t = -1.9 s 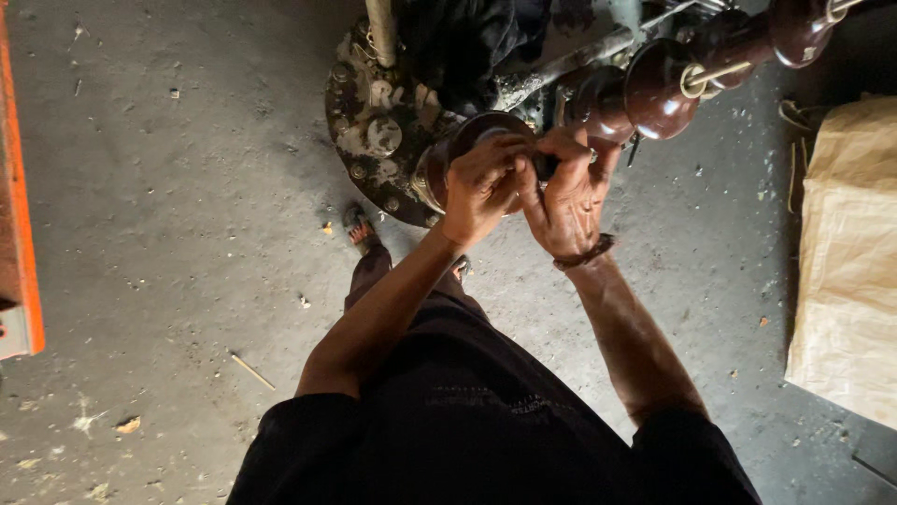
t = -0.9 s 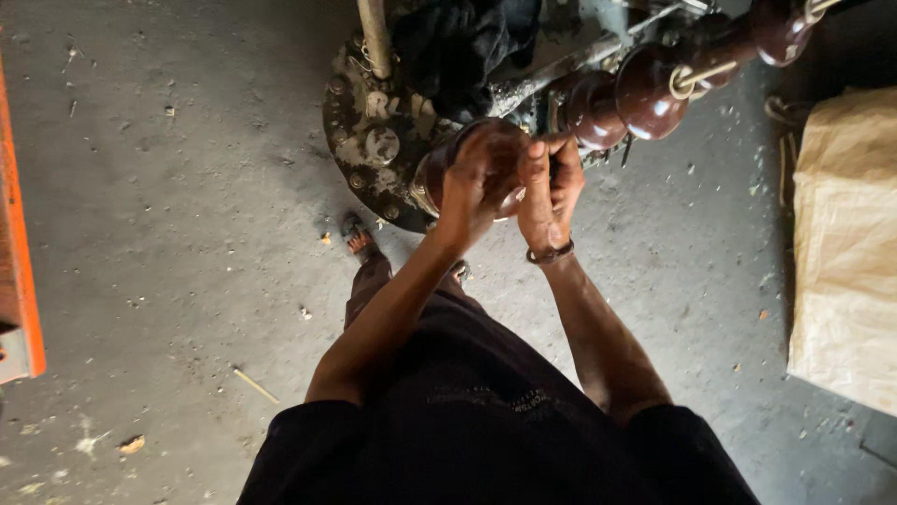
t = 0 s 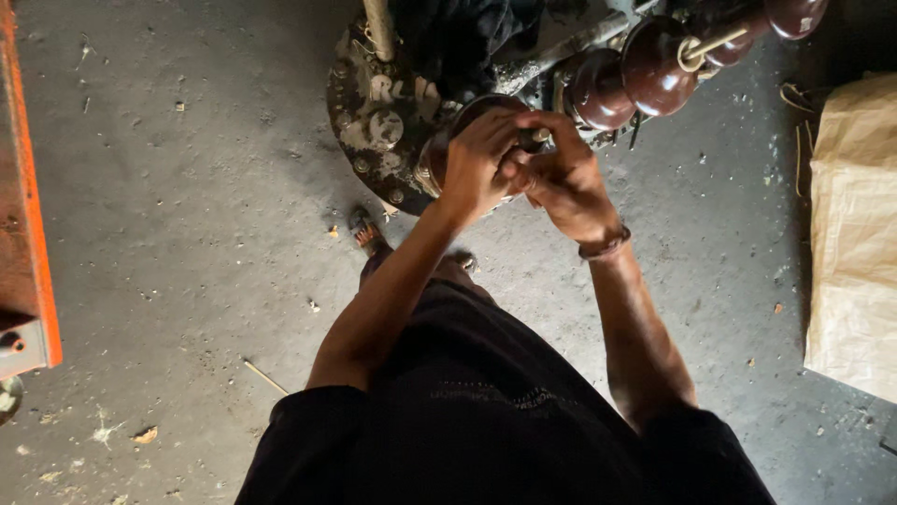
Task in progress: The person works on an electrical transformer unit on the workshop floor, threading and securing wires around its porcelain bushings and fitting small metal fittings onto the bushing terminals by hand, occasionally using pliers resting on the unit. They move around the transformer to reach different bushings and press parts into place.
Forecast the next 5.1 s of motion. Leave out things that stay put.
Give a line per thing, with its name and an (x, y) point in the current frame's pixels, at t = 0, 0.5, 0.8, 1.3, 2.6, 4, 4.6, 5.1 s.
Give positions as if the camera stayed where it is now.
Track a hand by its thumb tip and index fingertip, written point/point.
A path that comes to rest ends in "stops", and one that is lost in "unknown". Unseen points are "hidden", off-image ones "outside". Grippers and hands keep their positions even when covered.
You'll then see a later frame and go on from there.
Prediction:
dark rubber sealing ring: hidden hidden hidden hidden hidden hidden (597, 185) (726, 90)
left hand: (523, 148)/(528, 125) (518, 146)/(525, 118) (523, 155)/(523, 111) (507, 142)/(496, 103) (487, 165)/(480, 99) (504, 170)/(491, 120) (682, 76)/(685, 43) (659, 66)/(658, 51)
right hand: (525, 157)/(532, 124) (509, 148)/(520, 127) (508, 133)/(504, 113) (515, 115)/(489, 116) (453, 133)/(468, 150) (519, 88)/(539, 74) (619, 158)/(591, 178) (709, 73)/(693, 92)

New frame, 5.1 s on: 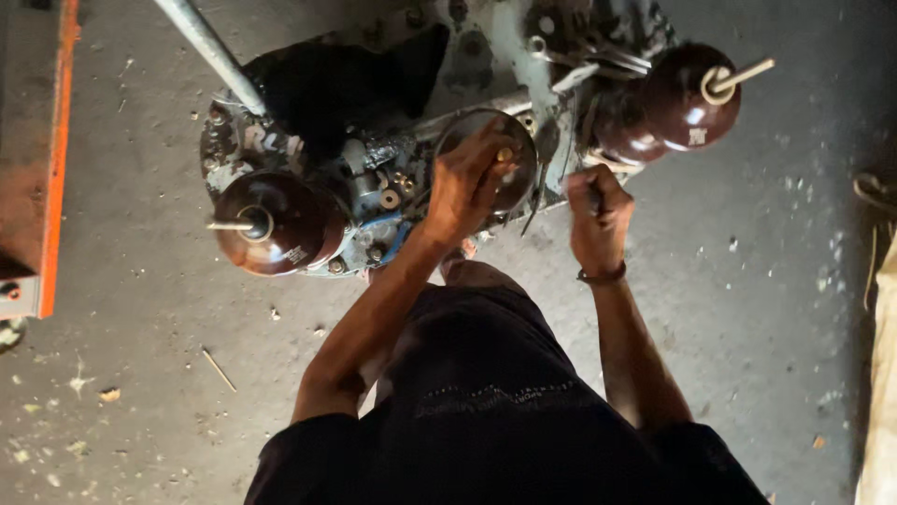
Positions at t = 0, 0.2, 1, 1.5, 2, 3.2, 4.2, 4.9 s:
dark rubber sealing ring: (594, 201) (523, 156) (515, 150) (515, 143) (515, 136) hidden hidden (495, 152)
left hand: (512, 163)/(511, 147) (504, 160)/(505, 132) (501, 156)/(504, 141) (508, 148)/(509, 125) (504, 152)/(510, 130) (510, 165)/(495, 124) (510, 172)/(491, 129) (418, 165)/(412, 154)
right hand: (565, 180)/(567, 194) (488, 147)/(523, 155) (485, 136)/(513, 143) (559, 90)/(537, 106) (491, 139)/(498, 122) (489, 114)/(502, 145) (469, 121)/(504, 140) (581, 237)/(602, 249)

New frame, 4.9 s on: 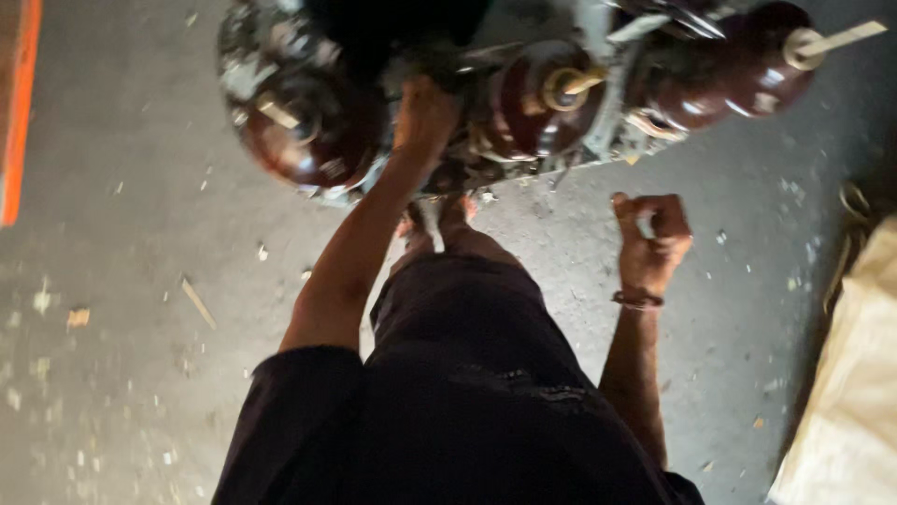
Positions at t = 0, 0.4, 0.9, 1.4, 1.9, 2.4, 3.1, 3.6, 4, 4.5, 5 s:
dark rubber sealing ring: hidden hidden hidden (825, 35) (838, 33) (848, 16) hidden hidden (807, 43) hidden hidden
left hand: (454, 101)/(448, 89) (456, 140)/(454, 129) (732, 107)/(749, 63) (763, 50)/(771, 24) (764, 49)/(784, 9) (786, 44)/(803, 10) (757, 48)/(768, 30) (755, 53)/(766, 37) (779, 53)/(793, 14) (778, 57)/(782, 10) (781, 56)/(765, 1)
right hand: (617, 197)/(637, 212) (593, 218)/(603, 219) (806, 125)/(772, 130) (797, 9)/(819, 32) (802, 4)/(831, 35) outside/(833, 17) outside/(809, 4) (788, 11)/(793, 10) (783, 67)/(796, 33) (786, 76)/(823, 31) outside/(817, 7)

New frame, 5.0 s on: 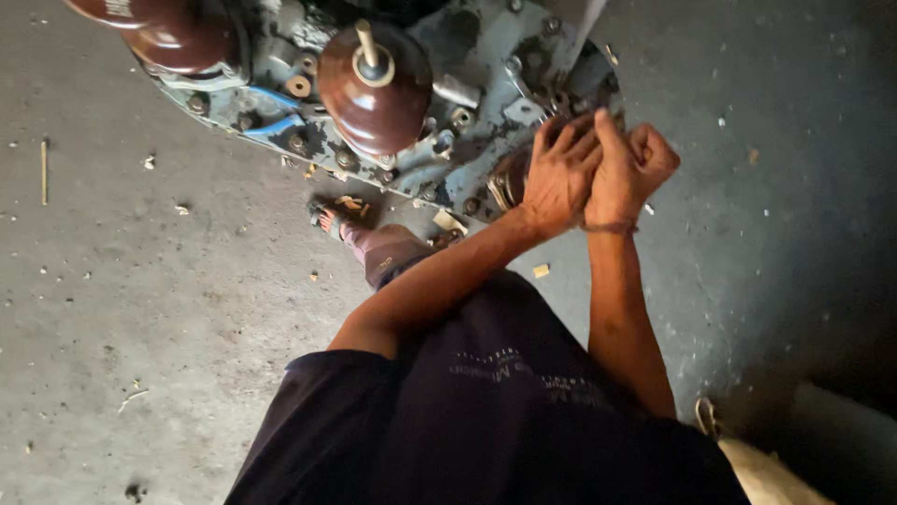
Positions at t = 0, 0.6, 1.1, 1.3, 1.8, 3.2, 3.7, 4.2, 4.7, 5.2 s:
dark rubber sealing ring: hidden (598, 166) (579, 157) (579, 157) (579, 157) hidden hidden hidden hidden hidden
brass cap washer: (297, 87) (297, 87) (297, 87) (297, 87) hidden hidden (618, 164) (611, 156) (613, 161) hidden
left hand: (610, 196)/(608, 142) (558, 207)/(566, 149) (341, 175)/(340, 168) (314, 111)/(313, 94) (302, 94)/(297, 87) (592, 182)/(601, 164) (630, 185)/(624, 158) (601, 143)/(612, 127) (602, 138)/(608, 121) (606, 179)/(609, 131)
right hand: (604, 114)/(635, 161) (596, 142)/(632, 161) (487, 179)/(515, 191) (401, 183)/(428, 187) (357, 226)/(379, 236) (658, 210)/(638, 217) (632, 154)/(632, 171) (638, 142)/(614, 172) (626, 144)/(634, 138) (603, 157)/(639, 174)

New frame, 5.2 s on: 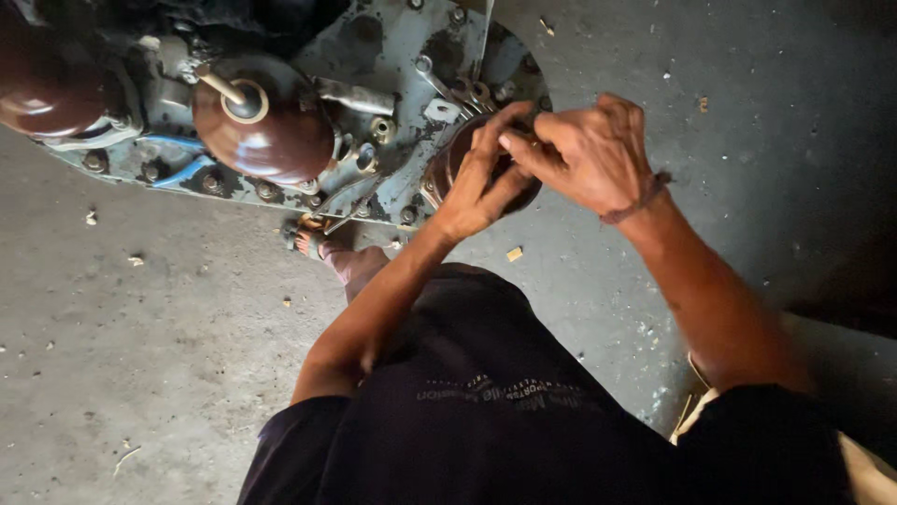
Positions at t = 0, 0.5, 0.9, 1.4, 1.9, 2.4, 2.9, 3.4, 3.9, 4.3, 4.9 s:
brass cap washer: hidden hidden hidden hidden hidden hidden (214, 123) (214, 123) (228, 145) (240, 164) outside
left hand: (525, 166)/(519, 117) (516, 155)/(519, 136) (520, 159)/(521, 141) (523, 155)/(521, 140) (532, 168)/(524, 112) (517, 165)/(520, 119) (527, 177)/(513, 124) (273, 201)/(264, 189) (247, 115)/(245, 115) (240, 170)/(227, 165) outside
right hand: (517, 144)/(557, 155) (503, 132)/(506, 137) (516, 120)/(505, 114) (509, 124)/(524, 119) (523, 119)/(549, 129) (506, 137)/(528, 132) (547, 140)/(588, 126) (416, 205)/(442, 204) (336, 223)/(357, 227) (262, 187)/(270, 166) (103, 47)/(122, 68)

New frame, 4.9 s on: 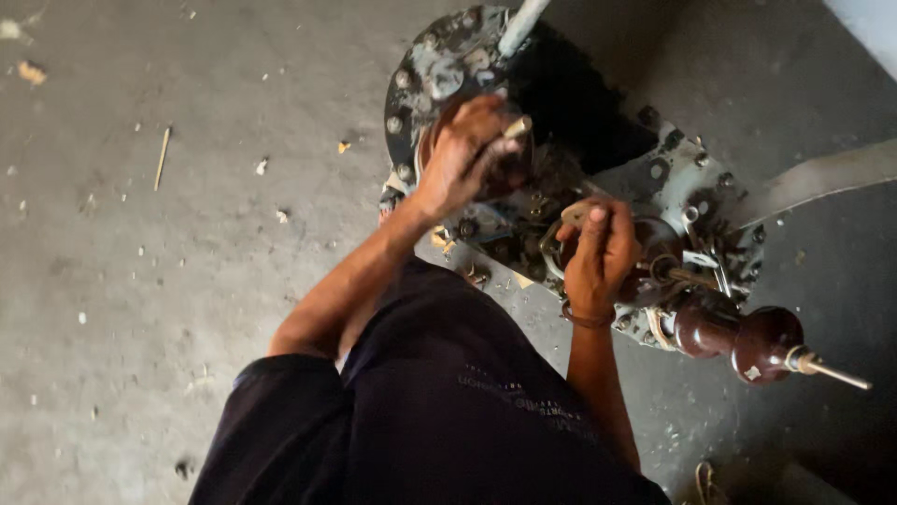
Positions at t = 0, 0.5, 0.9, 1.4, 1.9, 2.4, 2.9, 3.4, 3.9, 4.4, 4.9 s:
brass cap washer: (516, 129) (524, 136) (524, 134) (523, 130) hidden hidden hidden (503, 140) (494, 143) (485, 146) (485, 146)
left hand: (515, 143)/(519, 123) (538, 148)/(523, 148) (526, 123)/(528, 134) (508, 112)/(530, 88) (515, 130)/(535, 103) (519, 149)/(534, 108) (511, 160)/(522, 121) (503, 157)/(510, 113) (478, 163)/(484, 119) (471, 165)/(462, 108) (414, 233)/(410, 205)
right hand: (598, 208)/(580, 211) (547, 125)/(540, 127) (553, 90)/(552, 120) (545, 98)/(562, 92) (509, 114)/(534, 128) (519, 121)/(544, 137) (525, 116)/(552, 141) (481, 116)/(503, 128) (461, 91)/(462, 114) (663, 299)/(676, 308) (613, 278)/(621, 278)

